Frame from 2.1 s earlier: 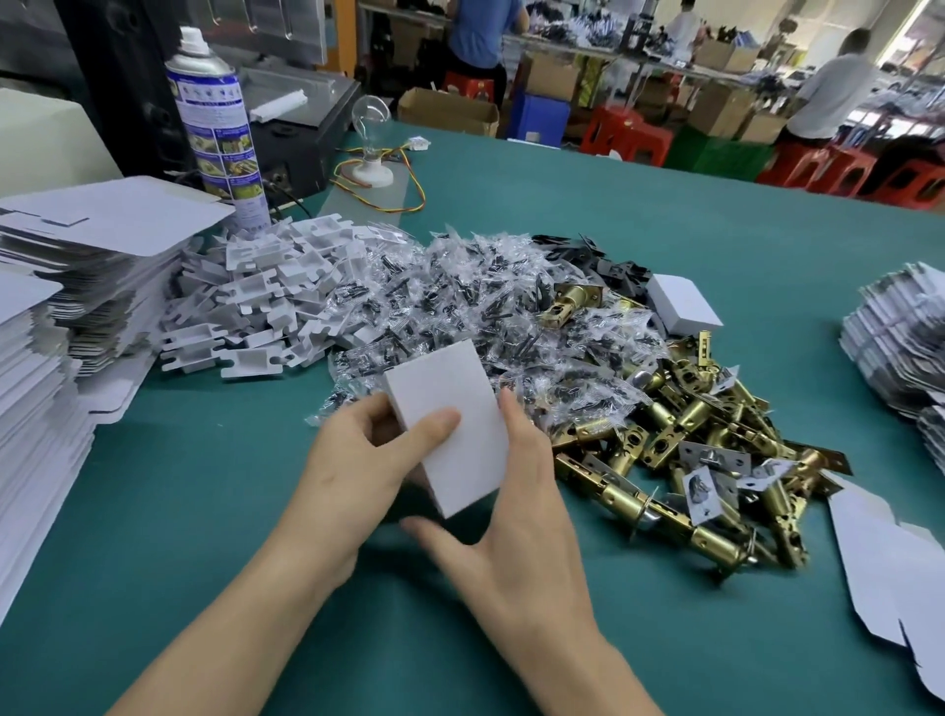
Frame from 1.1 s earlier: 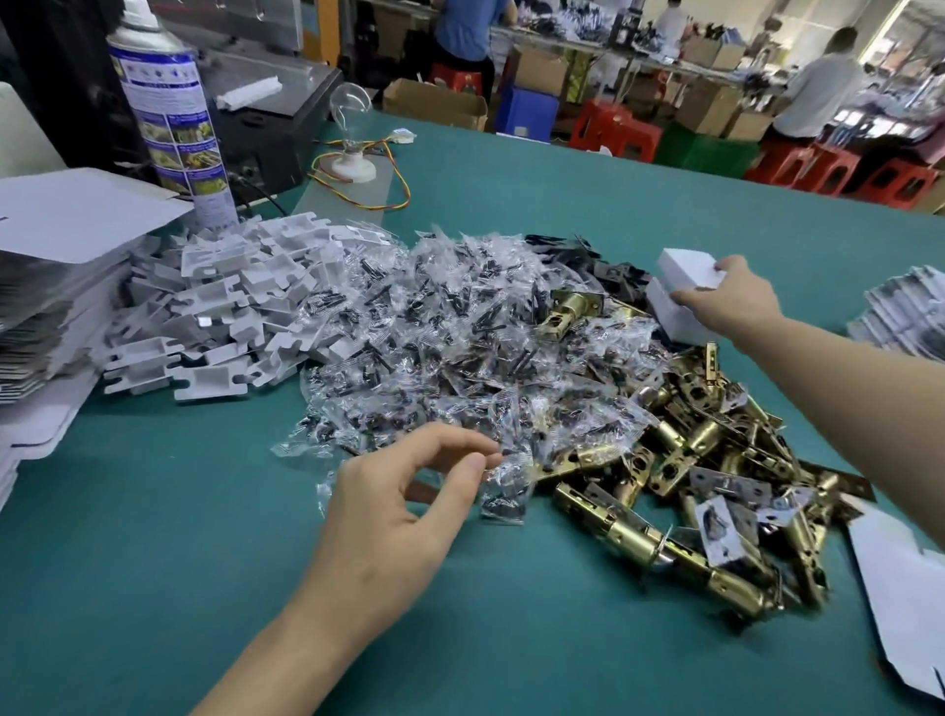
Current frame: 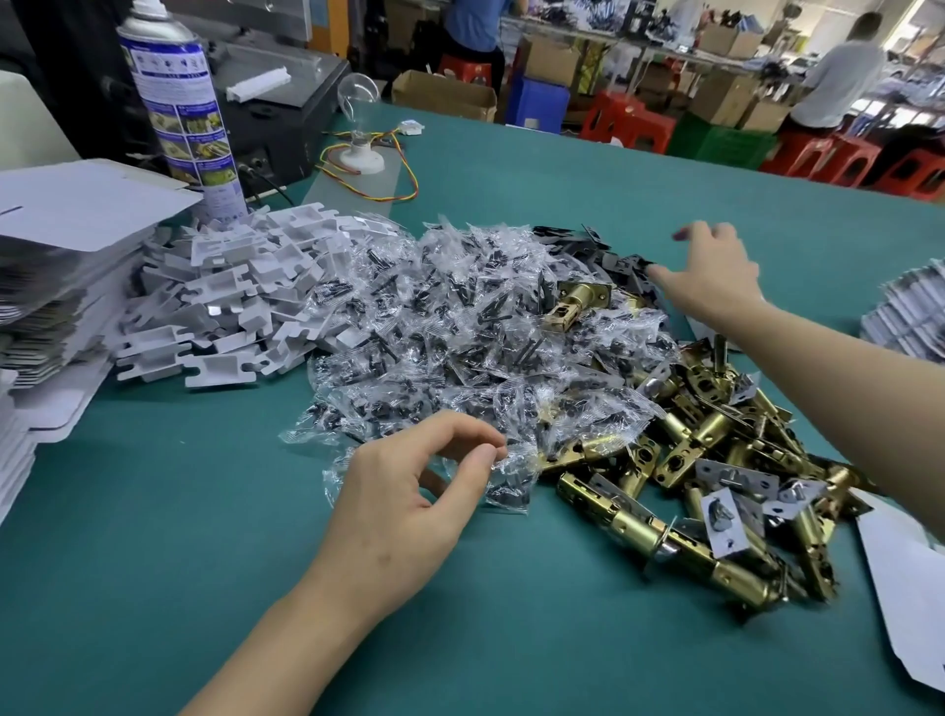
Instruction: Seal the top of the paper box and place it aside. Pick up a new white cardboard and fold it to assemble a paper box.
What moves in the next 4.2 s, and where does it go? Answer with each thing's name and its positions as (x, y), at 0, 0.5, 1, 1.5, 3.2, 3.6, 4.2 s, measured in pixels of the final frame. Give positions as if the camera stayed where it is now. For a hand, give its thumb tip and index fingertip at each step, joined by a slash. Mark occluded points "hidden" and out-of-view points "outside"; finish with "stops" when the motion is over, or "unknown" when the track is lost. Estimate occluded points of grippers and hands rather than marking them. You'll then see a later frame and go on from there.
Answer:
white folding cardboard box: (80, 202) (80, 202) (64, 190) (268, 117) (416, 492) (417, 493) (407, 461)
left hand: (486, 448)/(506, 448) (327, 327)/(305, 302) (137, 242)/(115, 219) (219, 149)/(249, 100) (397, 399)/(377, 416) (386, 384)/(367, 420) (416, 402)/(396, 365)
right hand: (644, 267)/(676, 240) (402, 393)/(406, 367) (371, 456)/(383, 432) (433, 396)/(438, 363) unknown

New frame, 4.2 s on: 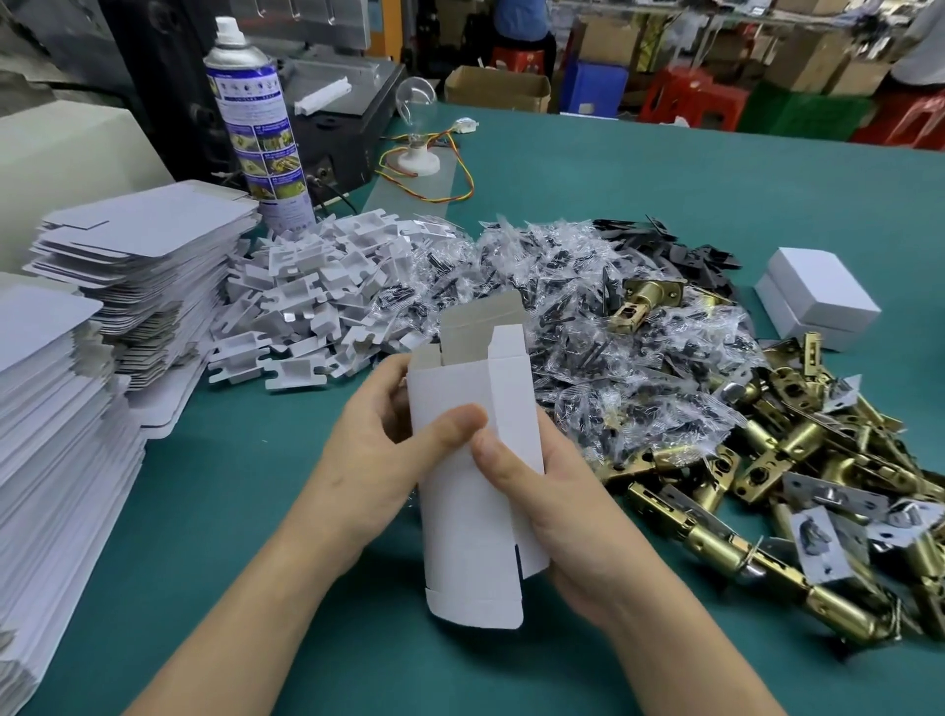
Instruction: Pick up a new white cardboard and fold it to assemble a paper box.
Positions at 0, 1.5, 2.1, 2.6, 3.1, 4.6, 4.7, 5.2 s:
white folding cardboard box: (475, 472) (484, 436) (491, 472) (493, 492) (499, 523) (470, 510) stops
left hand: (482, 410)/(460, 372) (463, 390)/(444, 321) (472, 421)/(470, 352) (473, 413)/(478, 409) (489, 419)/(503, 445) (473, 404)/(488, 425) (478, 404)/(487, 436) (467, 404)/(468, 324)
right hand: (461, 427)/(453, 391) (509, 401)/(551, 335) (544, 386)/(525, 351) (539, 398)/(517, 411) (555, 382)/(525, 370) (521, 421)/(485, 374) (521, 430)/(491, 376) (519, 407)/(494, 381)

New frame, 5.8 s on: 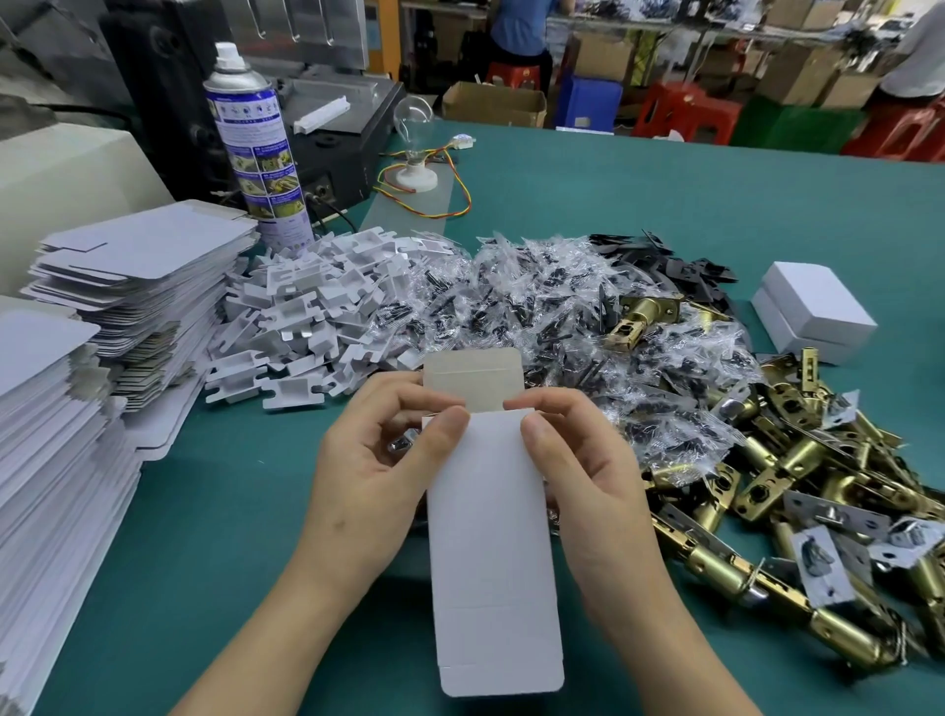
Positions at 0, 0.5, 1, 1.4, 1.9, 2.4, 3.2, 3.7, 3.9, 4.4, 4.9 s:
white folding cardboard box: (489, 524) (493, 526) (508, 539) (516, 548) (513, 556) (508, 564) (497, 573) (504, 575) (505, 576) (507, 582) (502, 589)
left hand: (456, 412)/(460, 414) (457, 414)/(444, 347) (456, 415)/(467, 421) (466, 434)/(491, 413) (468, 440)/(488, 413) (461, 445)/(477, 435) (470, 448)/(468, 450) (473, 448)/(471, 453) (473, 449)/(473, 454) (476, 458)/(468, 460) (477, 467)/(483, 455)
right hand: (526, 420)/(505, 414) (526, 422)/(505, 422) (531, 421)/(502, 406) (513, 430)/(493, 424) (499, 450)/(493, 429) (490, 464)/(491, 425) (476, 478)/(487, 433) (476, 474)/(487, 437) (476, 477)/(489, 438) (475, 487)/(486, 435) (468, 501)/(484, 438)

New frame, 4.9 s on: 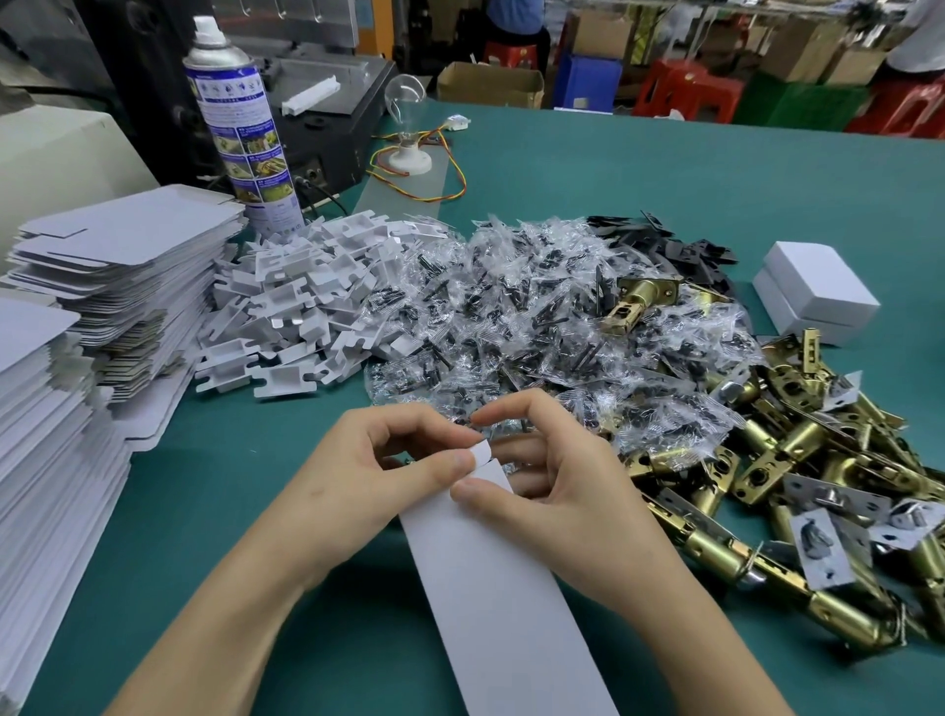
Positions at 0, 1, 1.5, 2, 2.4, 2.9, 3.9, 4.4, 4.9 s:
white folding cardboard box: (496, 576) (494, 566) (520, 559) (524, 570) (479, 504) (470, 504) (527, 398) (539, 470) (522, 490)
left hand: (470, 453)/(477, 441) (470, 441)/(462, 448) (464, 438)/(454, 438) (466, 433)/(460, 443) (468, 425)/(472, 425) (465, 402)/(488, 357) (433, 422)/(492, 397) (474, 431)/(499, 446) (506, 504)/(517, 455)
right hand: (461, 487)/(478, 424) (483, 479)/(493, 424) (493, 453)/(485, 453) (477, 484)/(480, 455) (426, 563)/(472, 419) (420, 555)/(459, 429) (517, 536)/(572, 416) (514, 501)/(581, 427) (633, 386)/(629, 337)

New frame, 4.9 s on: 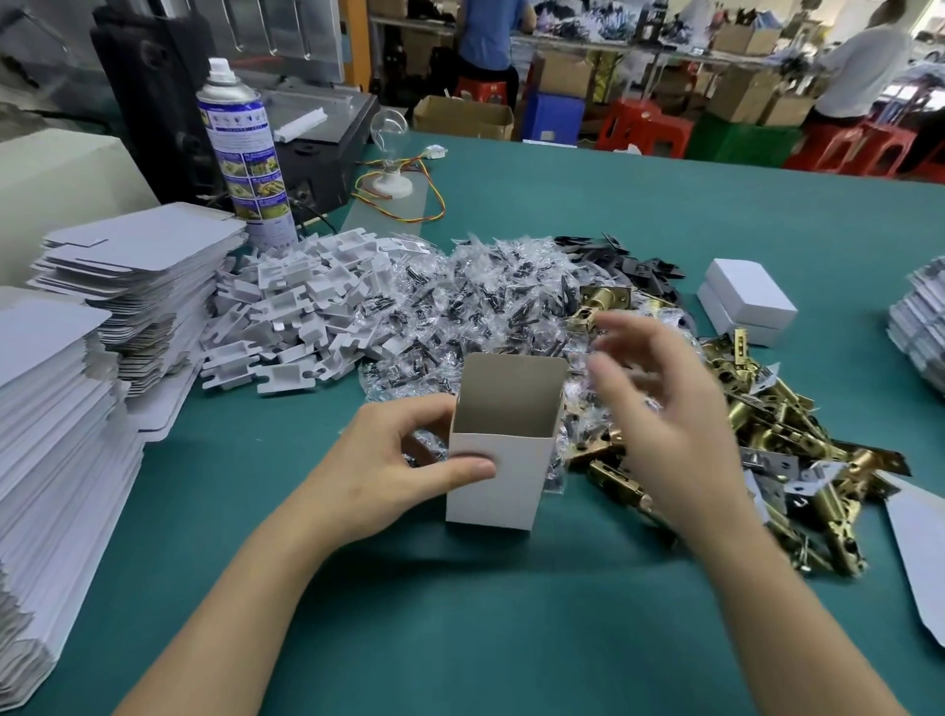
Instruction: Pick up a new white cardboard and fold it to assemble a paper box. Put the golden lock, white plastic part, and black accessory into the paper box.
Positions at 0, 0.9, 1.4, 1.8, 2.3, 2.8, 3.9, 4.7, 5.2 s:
white folding cardboard box: (503, 450) (505, 451) (507, 452) (500, 444) (499, 441) (498, 450) (506, 459) (502, 437) (483, 498)
golden lock latch: (595, 304) (592, 310) (607, 282) (568, 257) (530, 374) (522, 405) hidden (507, 409) hidden
left hand: (490, 460)/(499, 424) (487, 461)/(494, 429) (491, 462)/(493, 433) (488, 456)/(478, 430) (489, 453)/(480, 427) (499, 466)/(475, 451) (500, 479)/(486, 446) (503, 458)/(496, 423) (482, 453)/(445, 469)
right hand: (589, 360)/(585, 324) (594, 332)/(569, 313) (605, 263)/(610, 250) (629, 233)/(615, 223) (555, 351)/(555, 333) (515, 416)/(521, 404) (529, 422)/(506, 416) (492, 283)/(488, 288) unknown

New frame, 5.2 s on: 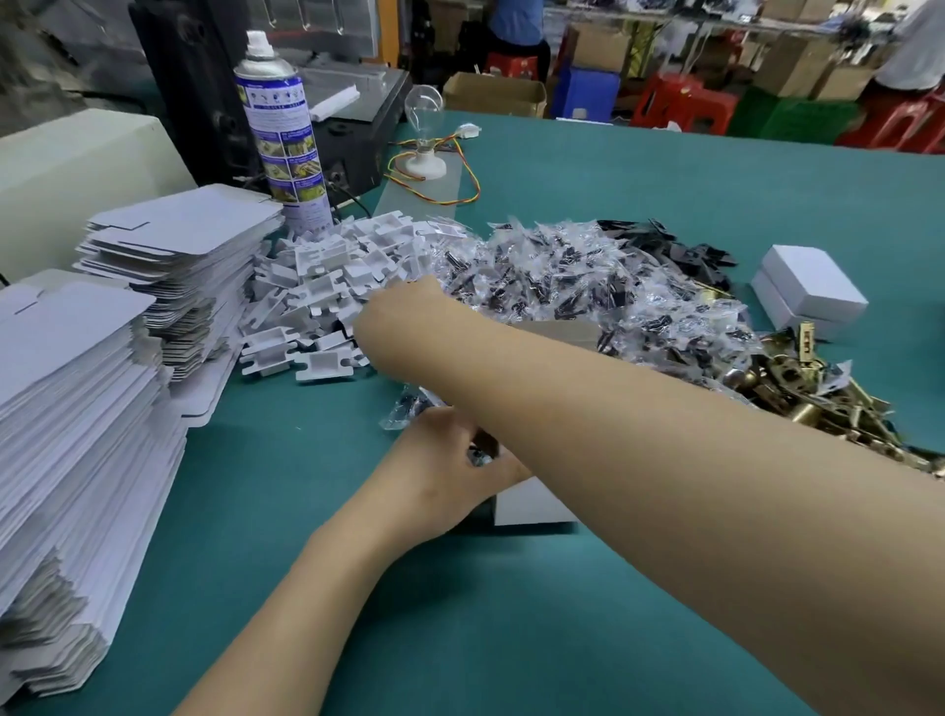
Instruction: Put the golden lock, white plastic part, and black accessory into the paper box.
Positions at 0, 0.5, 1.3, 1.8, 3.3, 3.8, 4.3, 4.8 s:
white folding cardboard box: (532, 499) (549, 435) (558, 450) (542, 462) (557, 432) (556, 421) stops
golden lock latch: hidden hidden (575, 423) hidden (566, 408) (563, 402) (572, 395) (570, 395)
left hand: (530, 451)/(492, 467) (547, 453)/(531, 419) (566, 484)/(559, 435) (559, 479)/(535, 447) (566, 470)/(560, 424) (567, 465)/(560, 421) (579, 454)/(575, 411) (576, 455)/(573, 412)

